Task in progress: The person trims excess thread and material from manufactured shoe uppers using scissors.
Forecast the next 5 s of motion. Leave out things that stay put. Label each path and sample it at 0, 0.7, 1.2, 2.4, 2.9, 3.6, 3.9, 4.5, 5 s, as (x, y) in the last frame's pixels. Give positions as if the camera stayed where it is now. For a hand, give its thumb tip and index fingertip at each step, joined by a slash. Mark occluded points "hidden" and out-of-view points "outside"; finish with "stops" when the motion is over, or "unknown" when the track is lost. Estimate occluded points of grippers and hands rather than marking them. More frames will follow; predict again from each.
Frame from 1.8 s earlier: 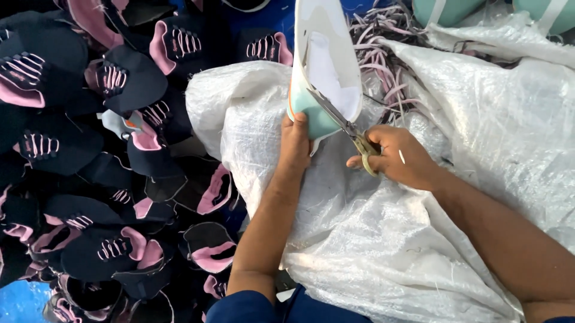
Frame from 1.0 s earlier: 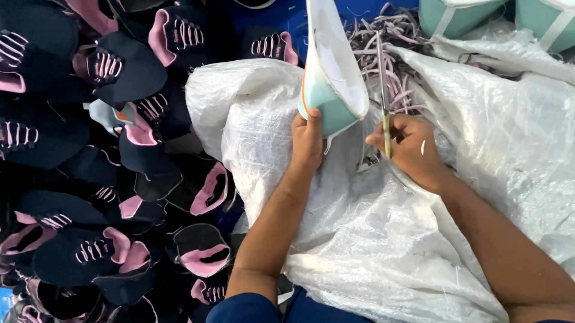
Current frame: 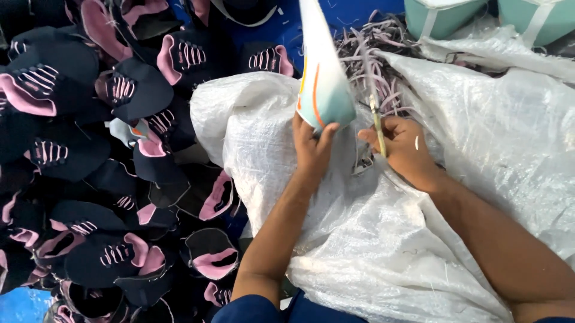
metal scissors with yellowish handles: (375, 109) (437, 75) (444, 76) (381, 115) (424, 69) (395, 88) (401, 120) (455, 65) (426, 91)
white and mint shoe upper: (322, 72) (248, 6) hidden hidden hidden hidden hidden hidden outside
white and mint shoe upper: (440, 16) (440, 16) (443, 19) (363, 51) (365, 49) (280, 58) (353, 76) (374, 67) (364, 65)
left hand: (333, 127)/(317, 107) (224, 48)/(259, 24) (439, 36)/(434, 13) (324, 104)/(322, 95) (323, 106)/(320, 93) (258, 80)/(269, 64) (317, 109)/(294, 84) (297, 89)/(313, 73) (304, 99)/(297, 75)
right hand: (364, 134)/(373, 142) (413, 97)/(406, 117) (416, 98)/(406, 110) (388, 133)/(358, 140) (441, 94)/(396, 102) (379, 111)/(379, 119) (392, 114)/(392, 112) (408, 95)/(411, 90) (398, 101)/(398, 94)

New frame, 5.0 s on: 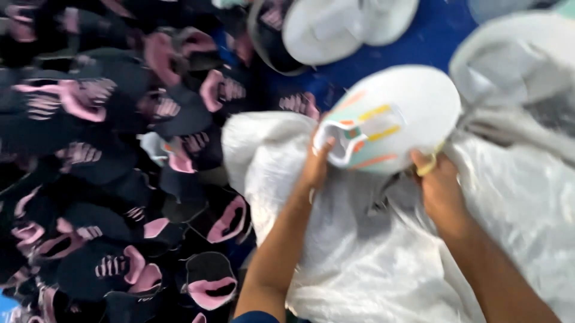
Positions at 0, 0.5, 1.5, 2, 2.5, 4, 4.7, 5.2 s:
metal scissors with yellowish handles: (440, 148) (390, 158) (374, 167) (372, 197) (364, 204) (364, 191) (361, 192) (360, 188)
white and mint shoe upper: (388, 118) (319, 178) (312, 194) (309, 196) (309, 195) (303, 200) (301, 193) (301, 192)
left hand: (332, 140)/(325, 119) (284, 197)/(270, 171) (328, 192)/(318, 189) (324, 177)/(313, 182) (325, 177)/(314, 181) (297, 136)/(295, 129) (307, 142)/(305, 140) (308, 145)/(305, 142)
right hand: (416, 153)/(415, 147) (381, 181)/(377, 185) (374, 195)/(372, 195) (378, 224)/(398, 220) (387, 228)/(394, 217) (383, 215)/(384, 209) (374, 212)/(382, 207) (371, 210)/(380, 204)

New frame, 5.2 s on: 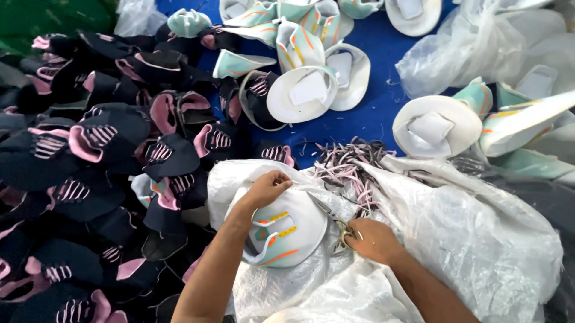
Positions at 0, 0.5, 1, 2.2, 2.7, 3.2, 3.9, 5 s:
metal scissors with yellowish handles: (335, 220) (342, 221) (346, 200) (342, 223) (339, 235) (342, 239) (335, 243) (331, 244)
white and mint shoe upper: (284, 226) (288, 225) (275, 208) (299, 243) (300, 241) (294, 243) (291, 241) (283, 254)
left hand: (290, 183)/(288, 182) (287, 189)/(281, 187) (281, 219)/(278, 197) (292, 216)/(288, 213) (291, 232)/(291, 232) (301, 230)/(293, 223) (292, 244)/(293, 240) (297, 233)/(303, 233)
right hand: (346, 238)/(353, 234) (351, 237)/(357, 233) (349, 224)/(352, 222) (363, 237)/(366, 228) (357, 257)/(363, 240) (365, 255)/(364, 245) (359, 260)/(359, 241) (356, 253)/(354, 253)

